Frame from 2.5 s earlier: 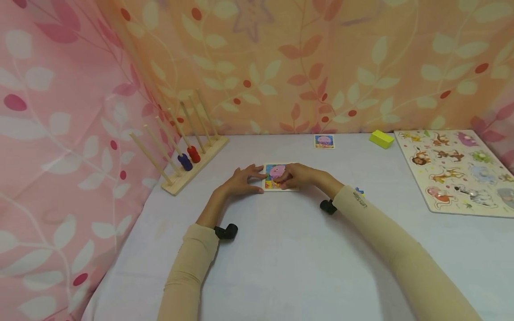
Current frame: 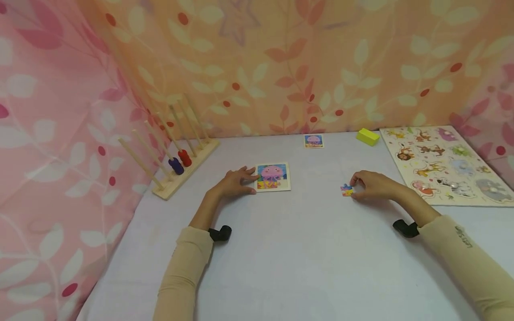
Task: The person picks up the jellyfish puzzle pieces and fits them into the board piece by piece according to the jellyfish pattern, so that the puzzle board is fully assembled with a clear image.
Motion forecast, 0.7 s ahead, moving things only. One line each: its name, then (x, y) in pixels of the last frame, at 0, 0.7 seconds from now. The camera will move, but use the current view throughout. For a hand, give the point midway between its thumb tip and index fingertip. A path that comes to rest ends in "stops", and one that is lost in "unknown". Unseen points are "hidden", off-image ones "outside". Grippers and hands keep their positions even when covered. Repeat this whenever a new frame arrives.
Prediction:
small blue and yellow jigsaw piece: (347, 190) (294, 183)
right hand: (352, 192) (302, 185)

